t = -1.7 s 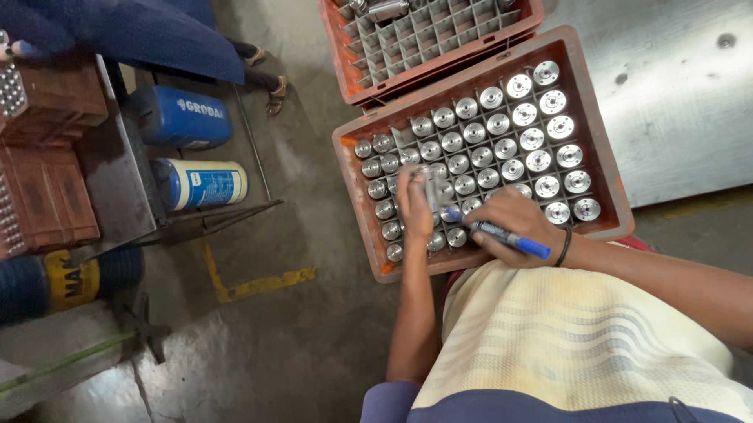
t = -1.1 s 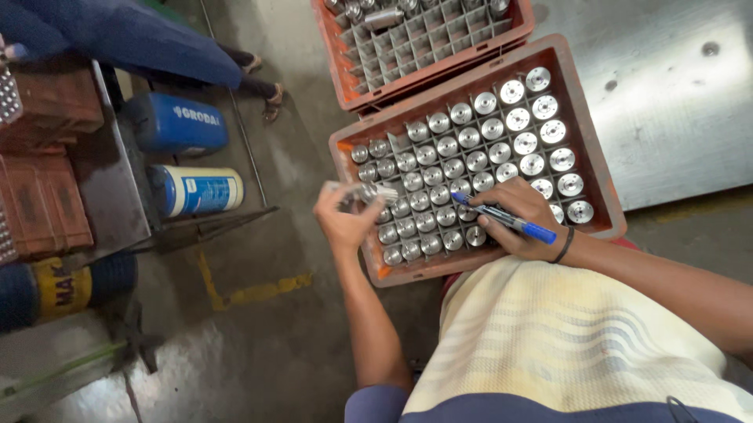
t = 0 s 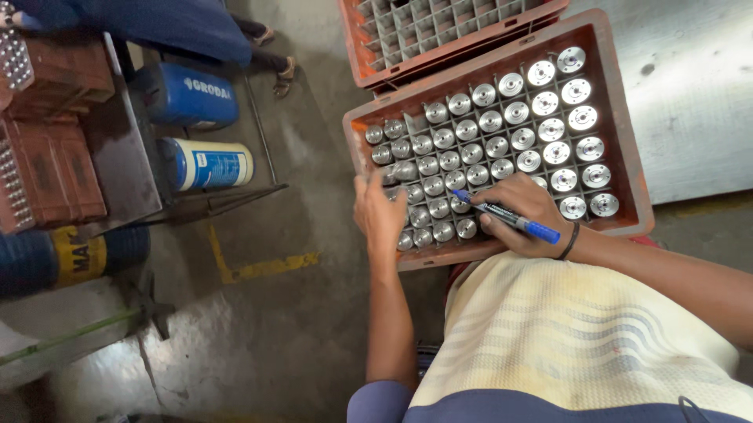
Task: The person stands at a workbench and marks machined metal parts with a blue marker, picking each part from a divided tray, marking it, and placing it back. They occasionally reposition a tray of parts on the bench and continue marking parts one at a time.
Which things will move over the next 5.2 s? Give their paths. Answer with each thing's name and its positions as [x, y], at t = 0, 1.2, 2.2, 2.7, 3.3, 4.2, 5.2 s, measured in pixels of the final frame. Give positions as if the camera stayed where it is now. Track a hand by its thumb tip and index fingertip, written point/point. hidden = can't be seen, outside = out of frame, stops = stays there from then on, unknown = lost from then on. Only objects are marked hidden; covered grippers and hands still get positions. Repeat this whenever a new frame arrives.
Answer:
blue marker: [506, 216] [492, 235] [493, 211] [497, 226] [507, 212] [501, 228] [501, 215]
machined metal cylinder: [387, 175] hidden hidden [414, 166] stops
machined metal cylinder: hidden [426, 191] [389, 176] stops
machined metal cylinder: [381, 154] [381, 154] [428, 184] [433, 182] [412, 171] [383, 155] [383, 155]
machined metal cylinder: [401, 149] [401, 149] [401, 149] [401, 149] [398, 151] [430, 179] [403, 150]
machined metal cylinder: [394, 129] [394, 129] [394, 129] [394, 129] [394, 129] [394, 129] [442, 169]
left hand: [405, 190]/[385, 171] [420, 171]/[420, 164] [406, 159]/[431, 159] [422, 167]/[430, 150] [408, 162]/[388, 148] [426, 159]/[426, 148] [424, 150]/[446, 147]
right hand: [484, 218]/[477, 201] [473, 238]/[462, 224] [471, 211]/[465, 197] [476, 230]/[466, 216] [485, 215]/[478, 199] [478, 228]/[467, 216] [479, 210]/[472, 198]

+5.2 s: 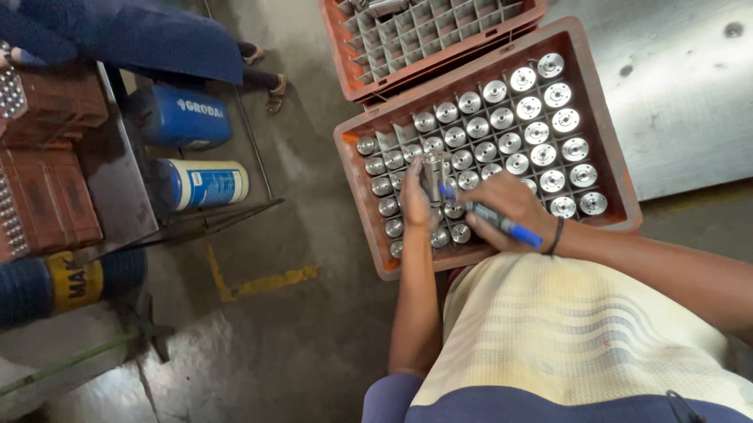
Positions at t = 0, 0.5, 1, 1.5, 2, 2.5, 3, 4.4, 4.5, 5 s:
blue marker: [492, 217] [495, 229] [506, 212] [483, 233] [500, 220] [510, 204] [678, 162] [676, 194] [672, 210] [697, 176]
machined metal cylinder: [433, 176] [429, 179] [403, 130] stops
machined metal cylinder: [367, 146] [367, 146] [365, 148] [395, 164] [434, 180] [379, 142] [387, 137] stops
machined metal cylinder: hidden hidden hidden hidden hidden hidden [516, 165] [559, 167] [554, 166] hidden
left hand: [414, 159]/[436, 155] [416, 159]/[424, 148] [381, 156]/[359, 142] [378, 151]/[396, 142] [428, 165]/[429, 155] [385, 145]/[374, 133] [524, 170]/[512, 159] [549, 145]/[550, 135] [550, 147]/[548, 138] [581, 159]/[549, 145]
right hand: [471, 214]/[463, 202] [477, 231]/[465, 217] [483, 212]/[477, 195] [466, 234]/[455, 222] [477, 219]/[469, 206] [487, 202]/[481, 185] [647, 149]/[646, 132] [639, 198]/[631, 179] [638, 212]/[630, 197] [661, 175]/[656, 156]

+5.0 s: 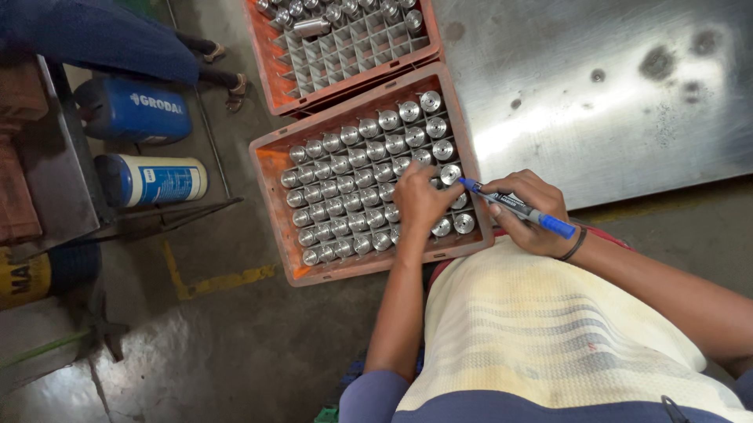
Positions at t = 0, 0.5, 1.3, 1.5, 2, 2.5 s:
blue marker: [518, 208] [490, 240] [516, 210] [516, 208] [502, 217] [508, 207]
machined metal cylinder: hidden hidden [427, 180] [409, 164] [432, 181] [417, 167]
left hand: [459, 183]/[436, 169] [419, 161]/[441, 164] [435, 171]/[411, 157] [419, 162]/[399, 150] [417, 161]/[434, 162] [426, 169]/[407, 155]
right hand: [494, 205]/[489, 189] [471, 238]/[462, 225] [490, 207]/[487, 191] [489, 203]/[483, 188] [476, 213]/[470, 205] [484, 204]/[480, 190]

